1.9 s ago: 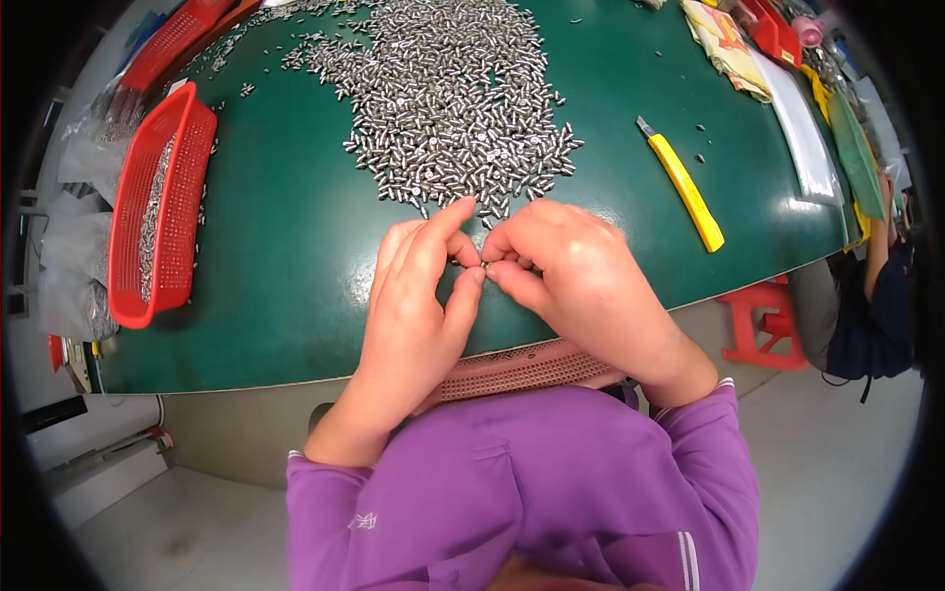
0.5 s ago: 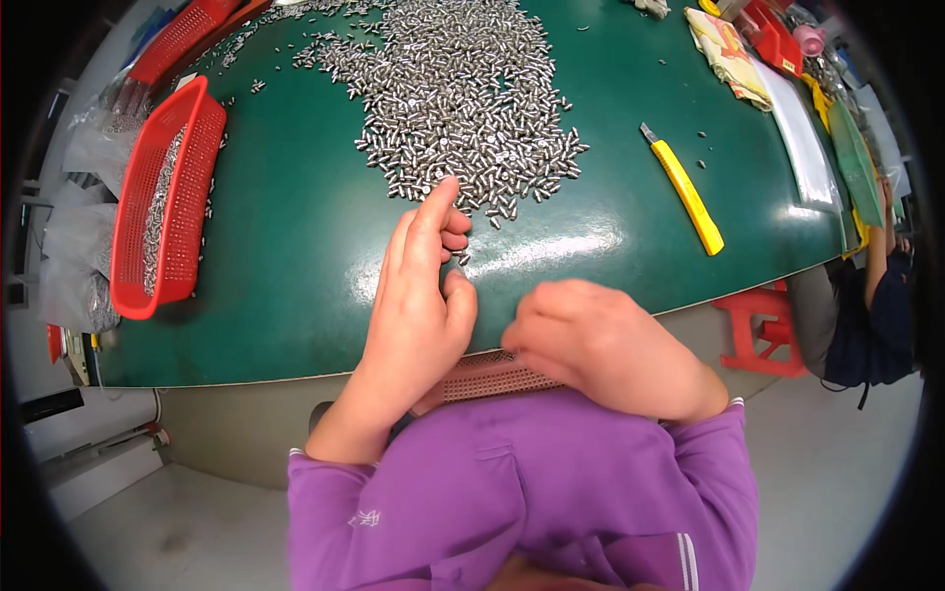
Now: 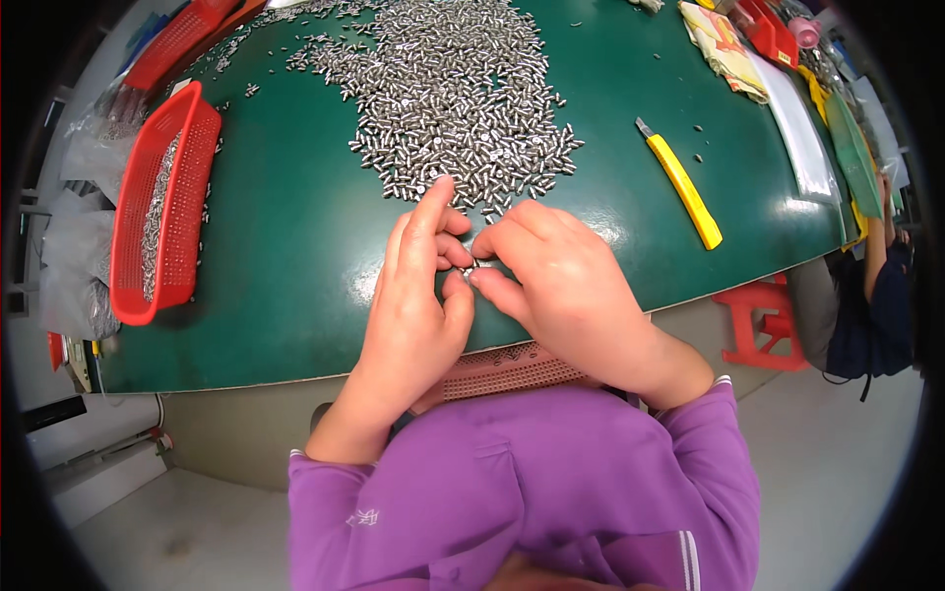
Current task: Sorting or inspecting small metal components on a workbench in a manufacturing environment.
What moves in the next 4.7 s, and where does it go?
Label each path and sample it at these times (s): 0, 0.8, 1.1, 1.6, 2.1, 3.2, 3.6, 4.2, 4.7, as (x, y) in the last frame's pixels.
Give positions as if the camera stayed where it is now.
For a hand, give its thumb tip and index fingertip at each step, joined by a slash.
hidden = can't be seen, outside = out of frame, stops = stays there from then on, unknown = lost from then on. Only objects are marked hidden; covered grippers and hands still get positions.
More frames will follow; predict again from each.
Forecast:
small bunch of metal pins: (470, 267) (441, 274) (453, 277) (459, 279) (455, 288) (471, 288) (452, 285) hidden hidden
left hand: (449, 275)/(453, 175) (428, 286)/(432, 204) (441, 283)/(448, 210) (443, 292)/(450, 220) (439, 289)/(448, 216) (444, 291)/(443, 210) (432, 293)/(426, 200) (457, 250)/(434, 157) (458, 257)/(458, 171)
right hand: (487, 282)/(488, 255) (466, 282)/(461, 265) (482, 290)/(475, 271) (482, 291)/(484, 275) (476, 296)/(477, 279) (478, 296)/(459, 261) (478, 300)/(463, 279) (516, 346)/(503, 316) (505, 248)/(498, 233)

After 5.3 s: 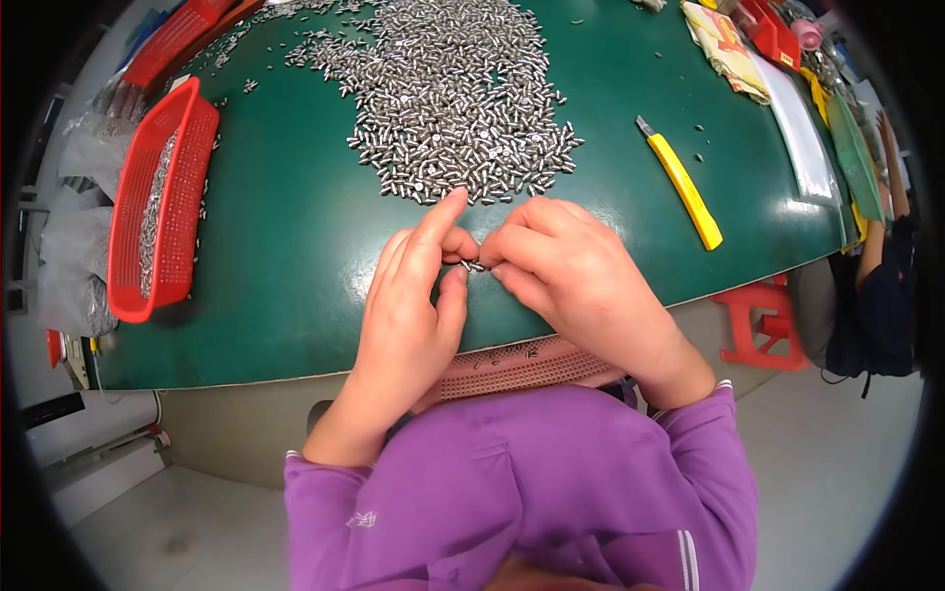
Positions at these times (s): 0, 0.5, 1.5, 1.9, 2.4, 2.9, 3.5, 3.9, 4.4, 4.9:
single metal pin: hidden (491, 220) (491, 220) (418, 220) (338, 203) (338, 203) hidden hidden hidden hidden
left hand: (451, 271)/(459, 186) (453, 275)/(448, 191) (457, 281)/(448, 200) (454, 286)/(451, 208) (452, 286)/(440, 206) (448, 238)/(441, 152) (459, 268)/(456, 180) (456, 269)/(438, 172) stops
right hand: (507, 271)/(501, 255) (505, 279)/(497, 265) (495, 282)/(494, 270) (501, 287)/(496, 270) (484, 292)/(483, 272) (532, 326)/(520, 296) (508, 262)/(500, 251) (493, 256)/(483, 243) (490, 259)/(492, 249) (497, 261)/(497, 252)

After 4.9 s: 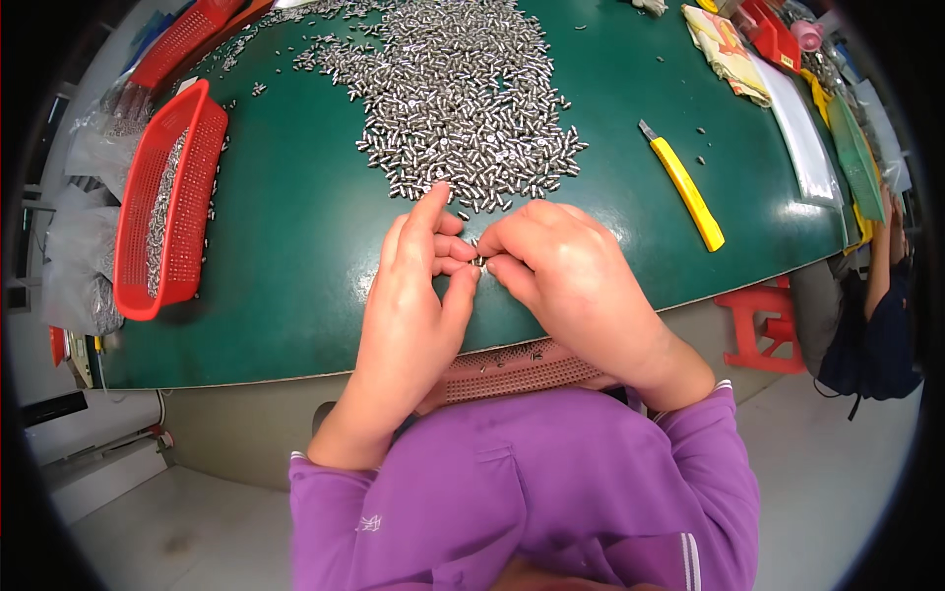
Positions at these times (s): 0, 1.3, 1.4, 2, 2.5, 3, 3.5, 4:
left hand: (463, 268)/(442, 177) (463, 274)/(451, 180) (463, 274)/(451, 179) (455, 278)/(451, 182) (455, 279)/(450, 182) (427, 278)/(422, 188) (459, 252)/(443, 168) (461, 244)/(466, 164)
right hand: (503, 263)/(502, 253) (496, 271)/(495, 252) (495, 271)/(494, 253) (492, 278)/(471, 249) (497, 276)/(466, 233) (486, 281)/(471, 255) (534, 345)/(521, 321) (518, 224)/(511, 203)

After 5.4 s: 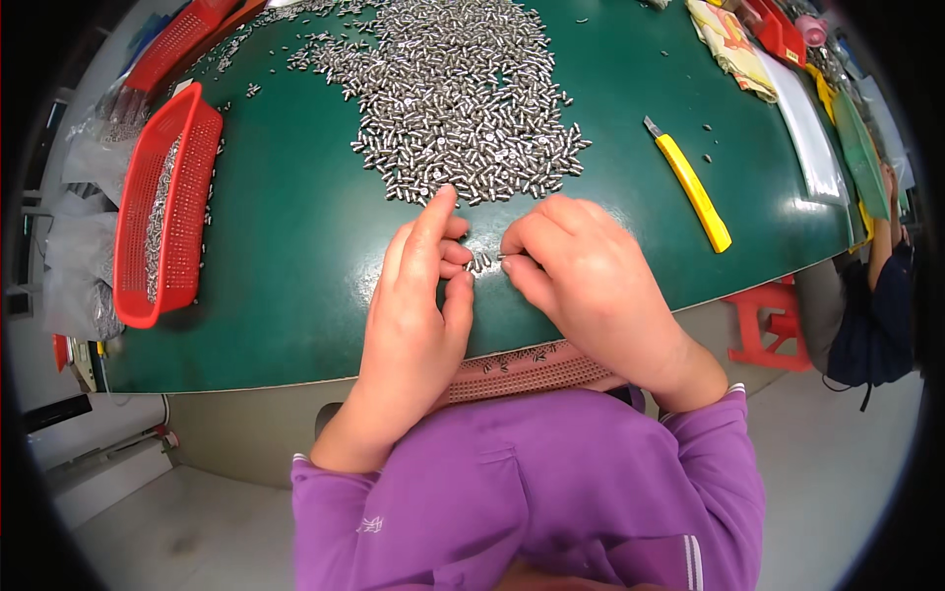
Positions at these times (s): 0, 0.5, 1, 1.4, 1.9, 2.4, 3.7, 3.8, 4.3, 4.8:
small bunch of metal pins: (480, 263) (480, 265) (478, 266) (478, 266) (478, 267) (476, 272) (470, 281) stops
left hand: (457, 272)/(453, 180) (451, 275)/(451, 179) (447, 274)/(453, 169) (454, 280)/(451, 177) (457, 279)/(450, 180) (459, 278)/(451, 180) (457, 285)/(451, 188) (458, 287)/(459, 191) (458, 286)/(456, 193) (417, 276)/(412, 189)
right hand: (518, 263)/(524, 256) (510, 272)/(517, 256) (507, 270)/(513, 258) (501, 275)/(503, 259) (498, 277)/(499, 261) (494, 276)/(492, 258) (495, 286)/(494, 269) (496, 287)/(495, 271) (494, 289)/(496, 269) (482, 302)/(473, 274)

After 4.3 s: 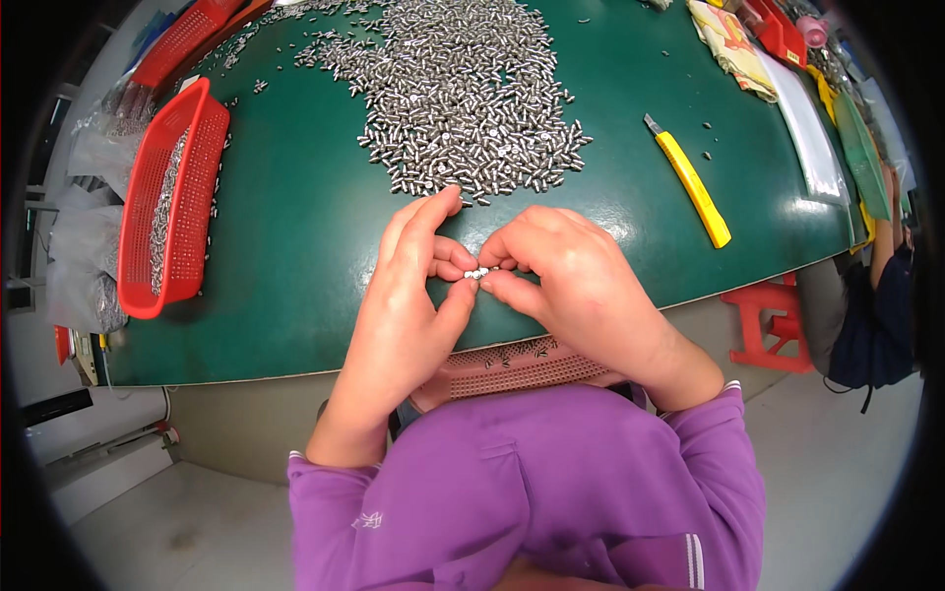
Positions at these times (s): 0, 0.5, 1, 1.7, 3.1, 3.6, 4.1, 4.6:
small bunch of metal pins: hidden hidden hidden (482, 253) (474, 253) (472, 268) stops
left hand: (459, 279)/(457, 187) (418, 269)/(414, 183) (455, 238)/(441, 151) (466, 263)/(470, 184) (460, 265)/(446, 190) (459, 276)/(451, 202) (457, 284)/(456, 208) (457, 280)/(458, 206)
right hand: (494, 281)/(496, 261) (482, 294)/(473, 266) (529, 269)/(515, 236) (509, 259)/(507, 243) (497, 261)/(494, 245) (490, 274)/(491, 259) stops

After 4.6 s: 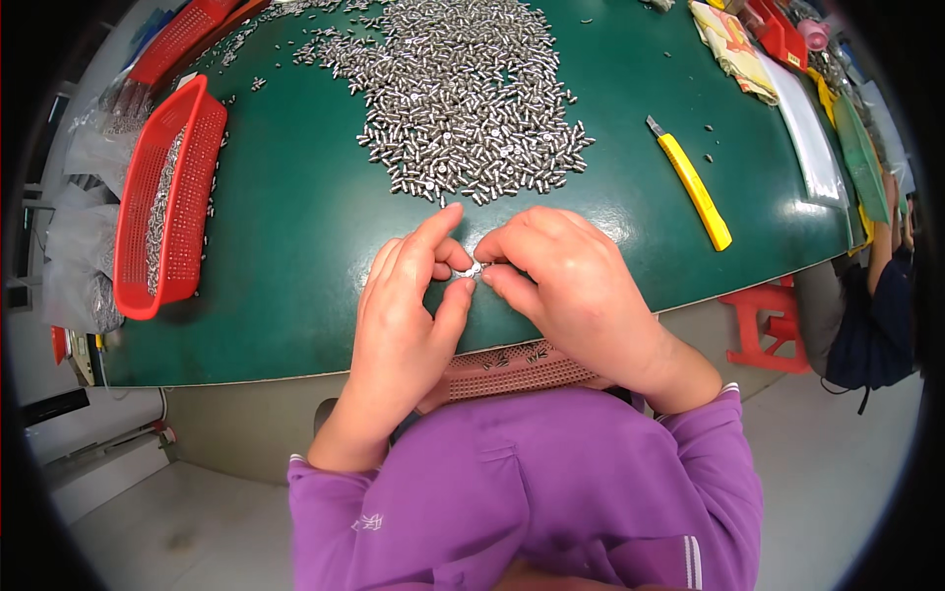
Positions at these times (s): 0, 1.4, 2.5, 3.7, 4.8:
small bunch of metal pins: hidden (477, 206) (479, 251) stops
left hand: (459, 281)/(460, 206) (463, 234)/(460, 153) (464, 263)/(474, 198) (468, 271)/(470, 213) (467, 257)/(471, 190)
right hand: (499, 274)/(498, 257) (514, 223)/(510, 202) (505, 264)/(492, 241) (508, 265)/(514, 248) (498, 263)/(499, 244)

